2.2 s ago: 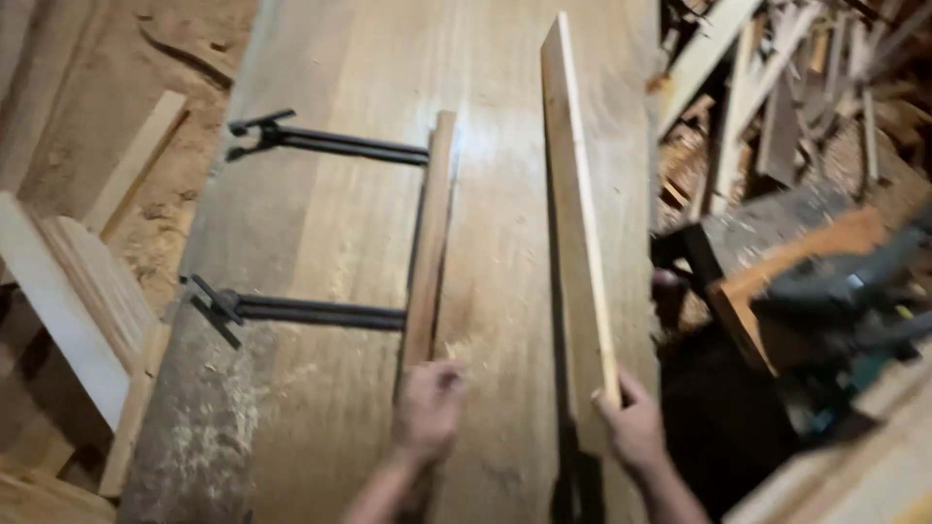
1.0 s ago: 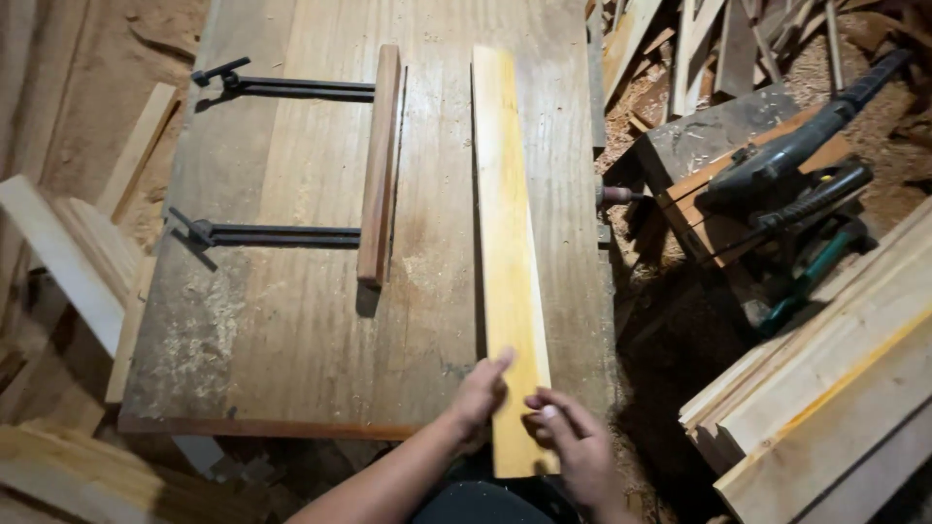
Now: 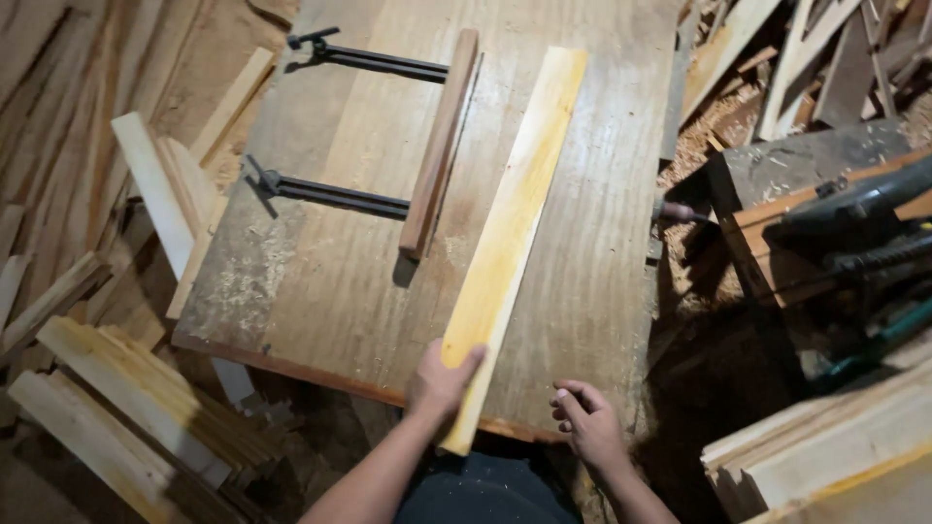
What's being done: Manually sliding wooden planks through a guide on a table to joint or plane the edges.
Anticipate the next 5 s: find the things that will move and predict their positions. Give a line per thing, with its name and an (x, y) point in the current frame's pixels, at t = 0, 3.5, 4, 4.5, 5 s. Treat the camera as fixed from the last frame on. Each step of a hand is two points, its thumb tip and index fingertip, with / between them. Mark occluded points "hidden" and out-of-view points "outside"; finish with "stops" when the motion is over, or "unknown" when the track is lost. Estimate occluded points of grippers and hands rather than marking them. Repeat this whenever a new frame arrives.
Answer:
pale knotted wooden plank: (881, 492) (881, 492) outside outside outside
right hand: (562, 391)/(556, 386) outside outside outside outside

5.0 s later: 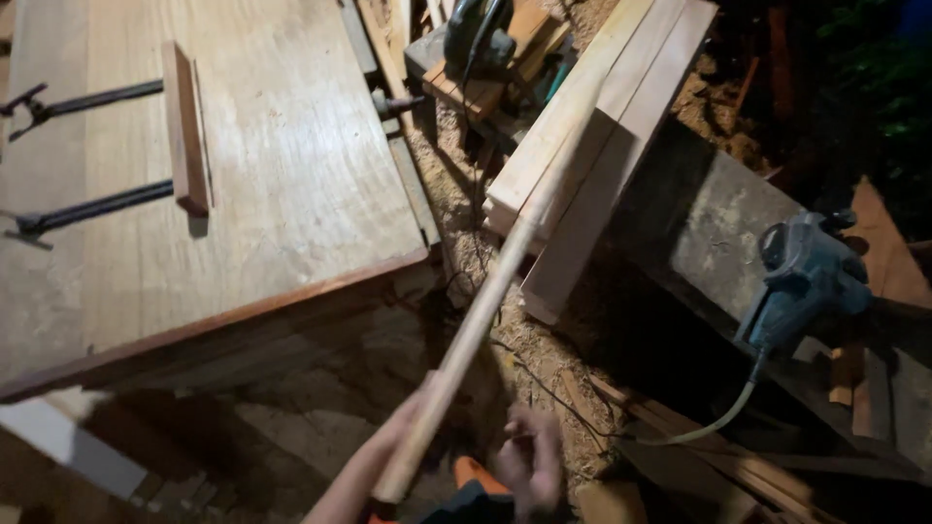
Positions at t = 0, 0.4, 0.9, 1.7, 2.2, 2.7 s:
pale knotted wooden plank: (502, 277) (449, 321) (447, 323) (480, 304) (482, 302) (504, 282)
left hand: (442, 384)/(454, 396) (359, 419)/(430, 433) (361, 431)/(412, 445) (389, 440)/(356, 436) (391, 441)/(358, 430) (353, 463)/(335, 440)
right hand: (491, 460)/(502, 417) (503, 365)/(493, 366) (479, 376)/(480, 388) (480, 405)/(494, 406) (507, 333)/(501, 336) (512, 292)/(466, 302)

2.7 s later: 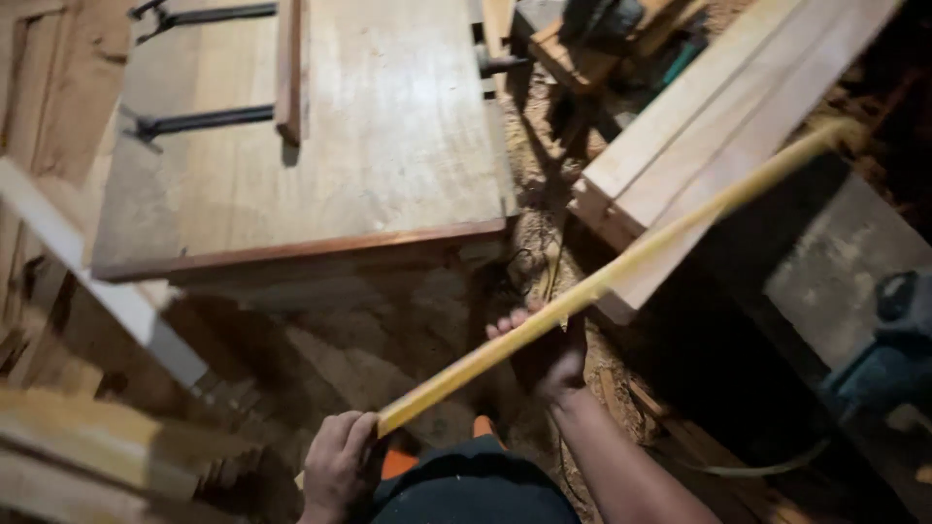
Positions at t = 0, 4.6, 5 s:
pale knotted wooden plank: (582, 295) (28, 504) (28, 504)
left hand: (387, 438)/(375, 413) outside outside

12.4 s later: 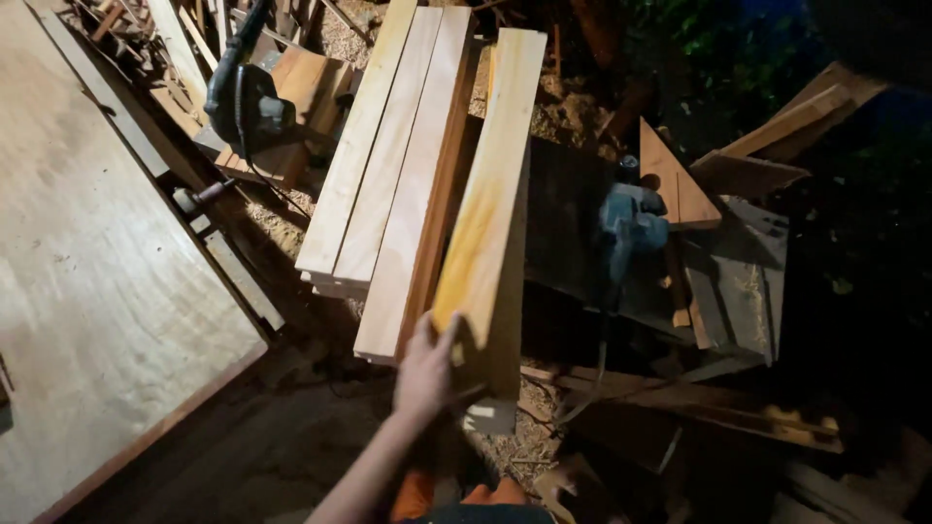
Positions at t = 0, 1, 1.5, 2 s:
yellow-streaked wooden plank: (492, 189) (422, 337) (453, 336) (368, 456)
left hand: (458, 372)/(457, 310) (306, 492)/(388, 455) (373, 522)/(398, 460) outside
right hand: (551, 516)/(563, 495) (527, 520)/(530, 520) (486, 513)/(493, 500) (456, 392)/(422, 343)

